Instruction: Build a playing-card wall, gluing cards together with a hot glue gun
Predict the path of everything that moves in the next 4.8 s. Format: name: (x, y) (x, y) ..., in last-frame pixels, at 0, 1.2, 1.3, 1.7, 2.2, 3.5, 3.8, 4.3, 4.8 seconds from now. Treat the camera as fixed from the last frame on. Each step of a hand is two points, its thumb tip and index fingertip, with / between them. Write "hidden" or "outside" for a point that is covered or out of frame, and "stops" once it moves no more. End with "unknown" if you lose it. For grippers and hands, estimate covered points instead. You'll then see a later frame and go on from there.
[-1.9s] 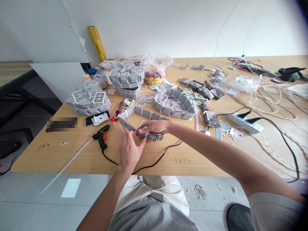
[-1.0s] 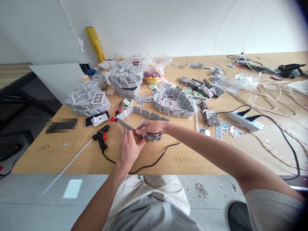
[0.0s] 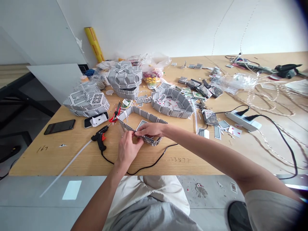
left hand: (140, 138)/(136, 136) (140, 138)/(136, 135) (140, 138)/(136, 136) (139, 136)/(136, 135) (142, 136)/(135, 131) (142, 131)/(135, 126) stops
right hand: (133, 137)/(138, 138) (133, 135)/(138, 137) (133, 134)/(138, 137) (132, 133)/(137, 136) (132, 129)/(139, 133) (146, 127)/(135, 124) stops

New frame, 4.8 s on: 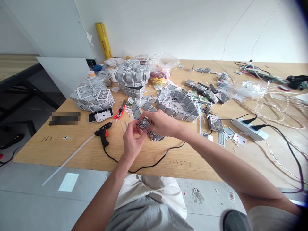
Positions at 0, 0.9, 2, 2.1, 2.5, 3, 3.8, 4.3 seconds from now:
playing-card wall ring: (146, 120) (146, 120) (147, 120) (147, 119) (151, 119) (154, 119) (152, 121) (152, 121)
black hot glue gun: (103, 132) (103, 132) (103, 132) (103, 132) (103, 131) (99, 131) (123, 127) (123, 127)
left hand: (146, 130)/(140, 122) (145, 130)/(140, 123) (145, 128)/(142, 123) (145, 128)/(142, 123) (109, 133)/(103, 138) (107, 140)/(104, 139) (126, 131)/(128, 134) (126, 131)/(127, 135)
right hand: (151, 127)/(141, 121) (151, 128)/(140, 122) (151, 127)/(143, 123) (151, 127)/(143, 123) (155, 125)/(144, 120) (161, 124)/(149, 121) (157, 128)/(148, 125) (156, 128)/(148, 125)

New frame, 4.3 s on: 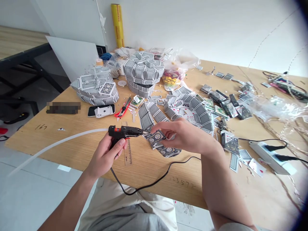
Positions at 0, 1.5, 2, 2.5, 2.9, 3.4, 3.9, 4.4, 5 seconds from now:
black hot glue gun: (122, 134) (116, 136) (122, 135) (122, 136) (118, 136) (116, 137) (125, 151) (136, 154) (138, 155)
left hand: (125, 139)/(125, 142) (117, 141)/(118, 144) (124, 141)/(125, 141) (125, 140)/(125, 142) (120, 142)/(121, 144) (119, 142)/(120, 144) (131, 156)/(130, 156) (138, 159)/(136, 157) (138, 159)/(138, 157)

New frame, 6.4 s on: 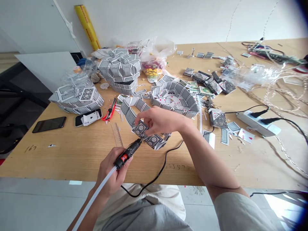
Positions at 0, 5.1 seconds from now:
black hot glue gun: (127, 153) (96, 138)

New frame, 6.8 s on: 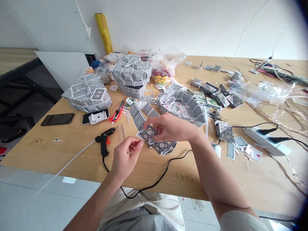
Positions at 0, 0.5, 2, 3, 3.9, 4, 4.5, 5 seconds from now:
playing-card wall ring: (150, 129) (150, 128) (158, 118) (155, 117) stops
black hot glue gun: (104, 137) (104, 137) (137, 91) stops
left hand: (141, 143)/(140, 145) (113, 148)/(111, 151) (138, 91)/(139, 99) (138, 96)/(133, 105) (138, 94)/(134, 101) stops
right hand: (156, 138)/(145, 131) (157, 136)/(145, 130) (154, 110)/(163, 116) (152, 115)/(162, 115) (153, 115)/(160, 116) (153, 115)/(160, 116) (153, 115)/(161, 116) (154, 115)/(162, 116)

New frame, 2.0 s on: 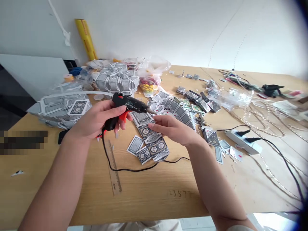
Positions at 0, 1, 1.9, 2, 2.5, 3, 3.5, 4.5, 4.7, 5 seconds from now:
black hot glue gun: (125, 107) (125, 109) (124, 109) (124, 109) (124, 109) (125, 108) (123, 109) (122, 111) stops
left hand: (126, 107)/(127, 114) (126, 111)/(121, 121) (126, 110)/(123, 117) (126, 110)/(123, 117) (126, 111)/(122, 118) (126, 111)/(121, 118) (124, 112)/(119, 120) (123, 113)/(118, 122) (122, 114)/(114, 123) (123, 114)/(117, 122)
right hand: (146, 126)/(156, 131) (144, 133)/(154, 131) (145, 132)/(152, 132) (145, 133)/(152, 131) (145, 133)/(153, 132) (145, 132)/(155, 131) (146, 132)/(156, 131) (145, 135)/(152, 132) stops

